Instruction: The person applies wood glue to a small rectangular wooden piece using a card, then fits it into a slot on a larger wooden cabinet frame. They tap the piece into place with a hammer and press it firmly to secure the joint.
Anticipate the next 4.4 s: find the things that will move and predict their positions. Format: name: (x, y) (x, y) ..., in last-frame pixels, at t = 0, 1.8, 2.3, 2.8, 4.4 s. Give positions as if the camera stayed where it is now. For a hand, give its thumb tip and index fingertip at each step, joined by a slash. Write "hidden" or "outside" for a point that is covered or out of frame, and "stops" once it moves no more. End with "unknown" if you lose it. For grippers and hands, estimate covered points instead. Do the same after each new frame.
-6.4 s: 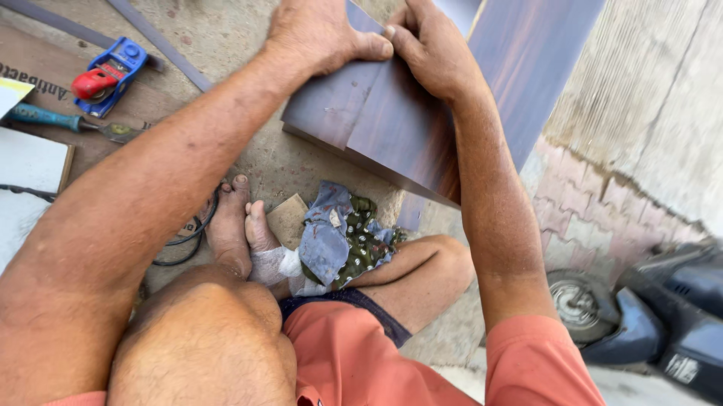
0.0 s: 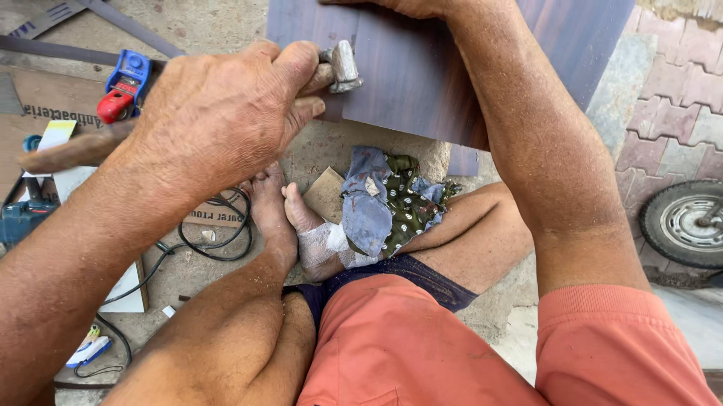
hammer with wooden handle: (226, 107) (232, 88) (236, 73) (191, 88) (241, 28)
left hand: (303, 120)/(284, 83) (327, 72)/outside (336, 68)/outside (278, 92)/(284, 11) outside

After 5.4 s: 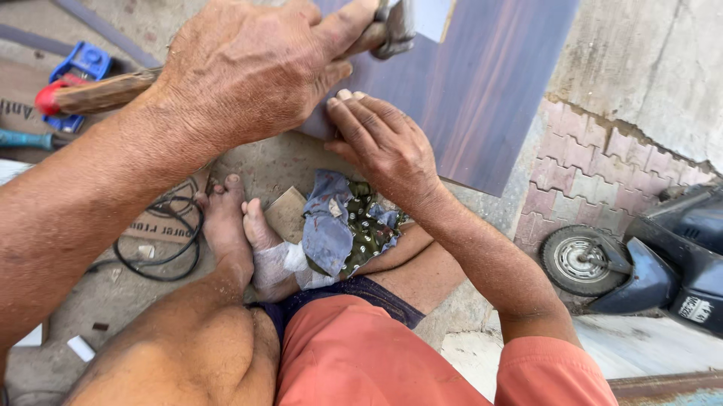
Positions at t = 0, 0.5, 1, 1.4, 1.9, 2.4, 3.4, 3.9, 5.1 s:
hammer with wooden handle: (254, 62) (243, 70) (234, 81) (229, 121) (190, 123) (156, 128) (176, 14) outside outside
left hand: (334, 72)/(354, 19) (325, 85)/(340, 34) (312, 111)/(328, 49) (313, 130)/(331, 68) (276, 138)/(284, 79) (246, 135)/(258, 75) (283, 19)/outside outside (356, 10)/outside
right hand: (331, 144)/(336, 102) (409, 28)/(423, 1) unknown

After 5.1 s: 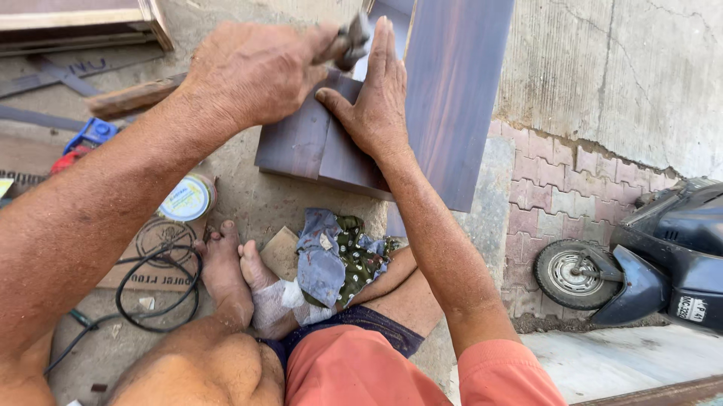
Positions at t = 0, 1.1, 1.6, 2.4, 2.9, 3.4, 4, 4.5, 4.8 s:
hammer with wooden handle: (243, 71) (232, 162) (223, 177) (127, 173) (108, 249) (126, 226) (115, 253) (107, 274) (104, 270)
left hand: (324, 77)/(326, 42) (310, 174)/(319, 127) (294, 184)/(307, 137) (148, 137)/(130, 106) (129, 229)/(88, 198) (220, 227)/(235, 235) (239, 244)/(237, 238) (119, 286)/(78, 256) (120, 281)/(76, 248)
right hand: (319, 97)/(383, 23) (315, 98)/(340, 53) unknown

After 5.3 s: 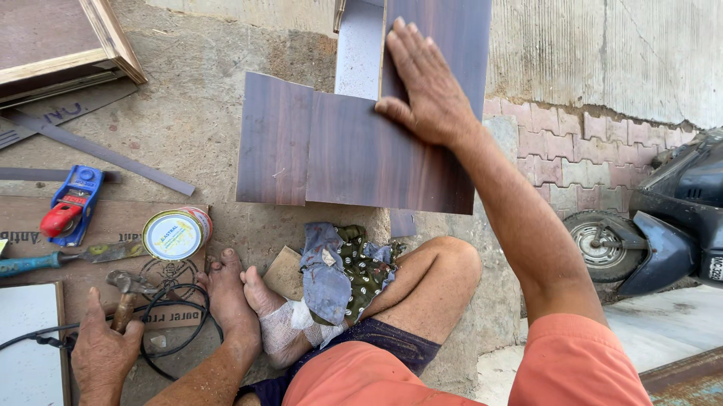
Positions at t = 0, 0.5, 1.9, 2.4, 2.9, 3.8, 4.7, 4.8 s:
hammer with wooden handle: (122, 312) (126, 314) (140, 320) (142, 322) (140, 322) (141, 319) (128, 325) (128, 325)
left hand: (136, 325)/(87, 294) (140, 329)/(90, 295) (150, 333)/(107, 300) (150, 334)/(110, 303) (150, 333)/(111, 304) (151, 331)/(113, 299) (230, 264)/(240, 249) (219, 259)/(232, 249)
right hand: (377, 107)/(396, 35) (376, 41)/outside unknown

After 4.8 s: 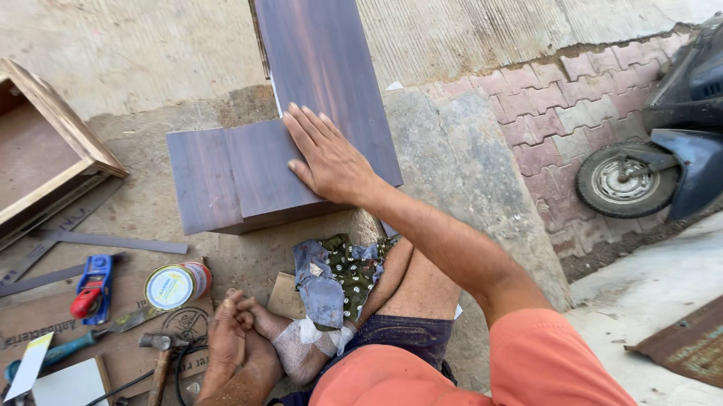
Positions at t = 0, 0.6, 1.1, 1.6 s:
right hand: (292, 162)/(291, 114) (333, 162)/(345, 109) (359, 142)/(376, 94) (382, 196)/(407, 156)

